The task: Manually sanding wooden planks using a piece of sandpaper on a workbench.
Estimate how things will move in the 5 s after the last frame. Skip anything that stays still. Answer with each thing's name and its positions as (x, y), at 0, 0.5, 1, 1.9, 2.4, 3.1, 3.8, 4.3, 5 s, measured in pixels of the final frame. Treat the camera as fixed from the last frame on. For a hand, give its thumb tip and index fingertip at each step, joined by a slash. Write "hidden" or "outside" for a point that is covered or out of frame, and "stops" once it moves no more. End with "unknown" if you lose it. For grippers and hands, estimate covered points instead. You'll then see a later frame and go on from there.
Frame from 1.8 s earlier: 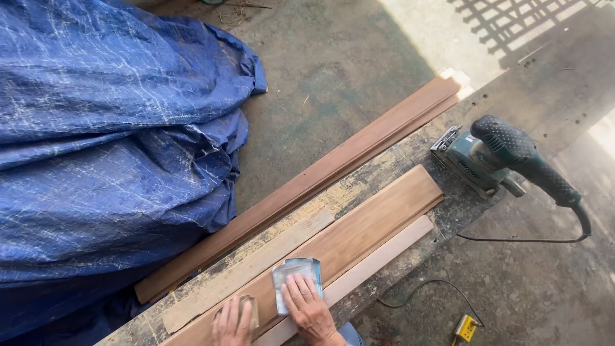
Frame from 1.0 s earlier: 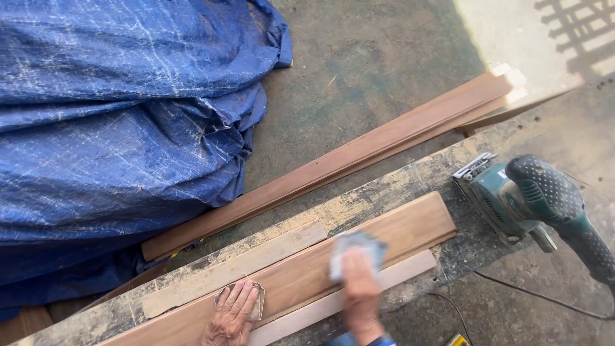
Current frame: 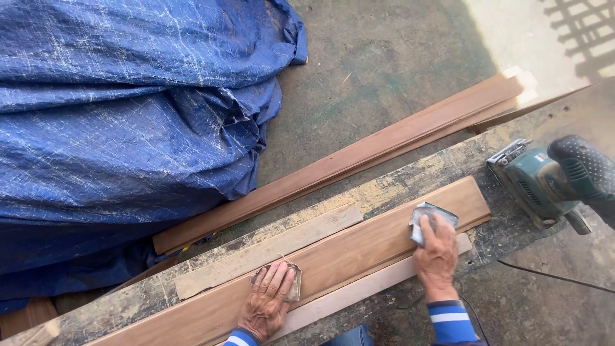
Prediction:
folded light blue sandpaper: (432, 224) (467, 220) (470, 217) (466, 219) stops
worn brown sandpaper: (279, 282) (298, 277) (317, 263) (325, 267) (337, 267) (380, 244) (332, 266) (326, 259) (333, 255)
left hand: (288, 300)/(291, 270) (300, 286)/(309, 270) (317, 277)/(332, 257) (325, 280)/(342, 262) (338, 289)/(355, 265) (374, 261)/(391, 242) (330, 284)/(345, 261) (332, 274)/(343, 252) (340, 266)/(342, 244)
right hand: (422, 231)/(424, 215) (460, 230)/(458, 212) (464, 231)/(462, 209) (461, 232)/(457, 211) (459, 232)/(456, 210) (460, 233)/(458, 210) (463, 231)/(459, 208) (460, 232)/(456, 209) (457, 236)/(456, 212)

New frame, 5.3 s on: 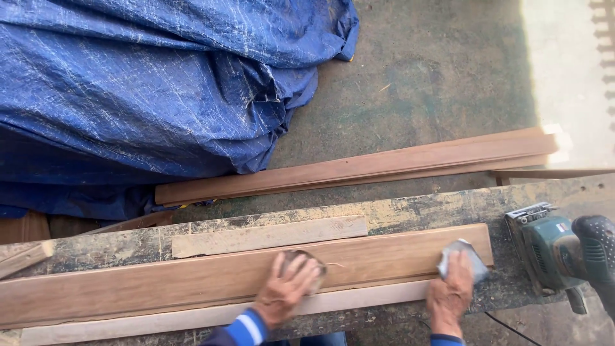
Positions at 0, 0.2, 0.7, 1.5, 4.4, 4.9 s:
folded light blue sandpaper: (462, 262) (327, 269) (317, 263) (471, 242) (451, 261) (443, 329)
worn brown sandpaper: (302, 270) (273, 276) (271, 278) (360, 263) hidden (443, 247)
left hand: (303, 286)/(316, 270) (271, 295)/(287, 277) (273, 298)/(288, 279) (368, 272)/(376, 252) unknown
right hand: (449, 274)/(454, 252) (339, 281)/(329, 256) (328, 274)/(319, 252) (467, 256)/(460, 235) (429, 265)/(438, 251) (450, 335)/(451, 331)

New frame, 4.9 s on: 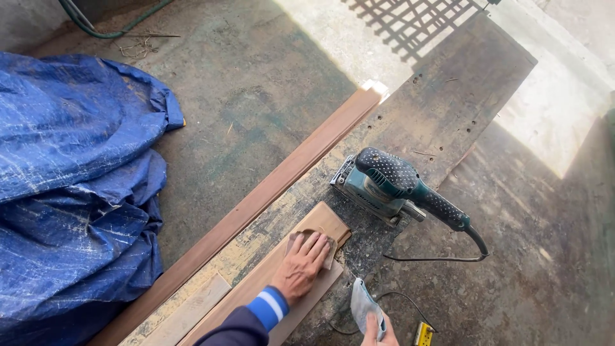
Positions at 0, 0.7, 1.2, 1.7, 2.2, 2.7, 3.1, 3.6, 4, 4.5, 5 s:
folded light blue sandpaper: (368, 309) (372, 294) (383, 276) (317, 255) (324, 247) (330, 244) (332, 237) (300, 278) (269, 293) (310, 243) (311, 221)
worn brown sandpaper: (313, 249) (335, 227) (326, 224) (224, 316) (222, 315) (223, 315) (223, 314) (223, 313) (222, 316) stops
left hand: (313, 266)/(327, 239) (334, 249)/(349, 222) (323, 242)/(338, 216) (227, 328)/(236, 309) (225, 330)/(234, 308) (220, 333)/(234, 309) (219, 333)/(234, 309) (221, 333)/(233, 311) (218, 334)/(232, 312) (215, 339)/(232, 312) (213, 340)/(231, 313)
right hand: (373, 312)/(376, 305) (384, 302)/(385, 295) (381, 278)/(389, 270) (309, 258)/(311, 260) (317, 252)/(321, 254) (324, 255)/(326, 254) (321, 247)/(325, 255) (302, 267)/(306, 270) (275, 284)/(275, 269) (296, 255)/(298, 243) (296, 231)/(301, 220)

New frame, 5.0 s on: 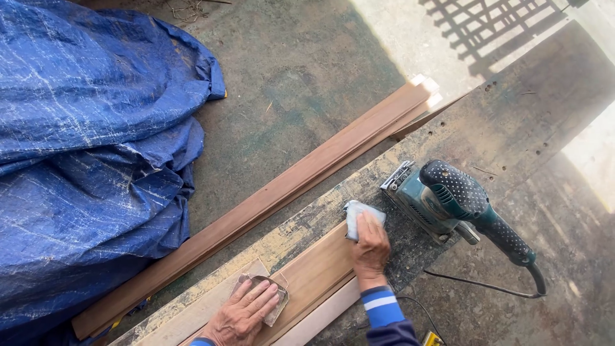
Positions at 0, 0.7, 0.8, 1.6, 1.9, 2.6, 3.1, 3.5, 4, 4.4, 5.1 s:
folded light blue sandpaper: (364, 219) (339, 252) (365, 230) (281, 310) (358, 250) (271, 326) (391, 278) (391, 308) (392, 311) (396, 313) (395, 317)
worn brown sandpaper: (263, 298) (262, 299) (261, 301) outside outside outside (361, 240) (347, 254) (314, 279) (359, 248) (337, 262)
left hand: (255, 318)/(275, 296) (254, 321)/(274, 297) (253, 322)/(274, 298) outside outside outside (355, 265)/(368, 242) (348, 270)/(362, 249) (317, 295)/(334, 273) (351, 268)/(373, 247) (332, 278)/(355, 254)
right hand: (348, 227)/(353, 217) (333, 259)/(336, 247) (351, 240)/(358, 228) (291, 309)/(289, 298) (347, 252)/(354, 244) (280, 321)/(278, 308) (389, 284)/(394, 273) (389, 311)/(394, 302) (391, 315)/(395, 305) stops

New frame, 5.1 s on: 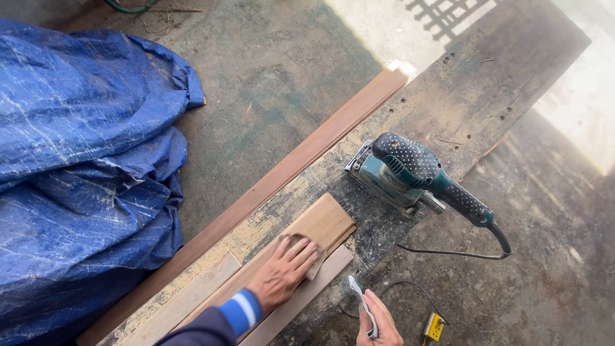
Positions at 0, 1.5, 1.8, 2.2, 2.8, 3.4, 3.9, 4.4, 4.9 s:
folded light blue sandpaper: (363, 304) (353, 245) (348, 246) (302, 250) (249, 296) (318, 244) (325, 243) (326, 241) (335, 241)
worn brown sandpaper: (302, 255) (242, 299) (306, 223) outside outside (216, 320) (252, 288) (266, 272) (253, 285)
left hand: (298, 272)/(318, 245) (249, 311)/(256, 287) (306, 238)/(314, 215) outside outside (221, 333)/(232, 301) (257, 299)/(263, 272) (268, 286)/(272, 263) (259, 298)/(258, 275)
right hand: (363, 305)/(366, 295) (353, 250)/(355, 235) (351, 250)/(352, 236) (292, 261)/(295, 247) (257, 290)/(254, 278) (322, 256)/(313, 240) (326, 257)/(320, 239) (328, 255)/(321, 238) (336, 252)/(328, 239)

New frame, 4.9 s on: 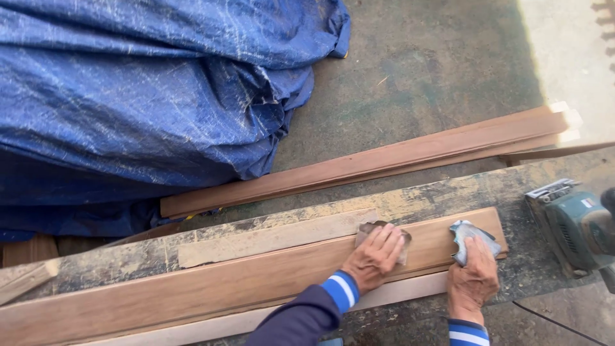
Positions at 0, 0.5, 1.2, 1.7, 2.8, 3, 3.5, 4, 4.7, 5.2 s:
folded light blue sandpaper: (474, 241) (270, 283) (352, 272) (337, 271) (460, 251) (482, 273) (505, 288) (480, 248) (410, 244) (389, 248)
worn brown sandpaper: (383, 242) (221, 283) (217, 281) (223, 279) (341, 268) (346, 268) (306, 279) (367, 260) (207, 296) (202, 296)
left hand: (384, 257)/(394, 236) (223, 299)/(237, 276) (226, 301)/(232, 276) (229, 299)/(240, 276) (352, 287)/(362, 265) (351, 283)/(363, 262) (317, 295)/(330, 274) (367, 280)/(380, 258) (206, 318)/(218, 293) (203, 318)/(214, 294)
right hand: (468, 252)/(467, 237) (274, 287)/(270, 271) (343, 277)/(347, 266) (340, 278)/(337, 264) (455, 262)/(455, 246) (477, 277)/(484, 264) (503, 291)/(512, 282) (479, 255)/(484, 239) (373, 250)/(384, 240) (369, 256)/(374, 245)

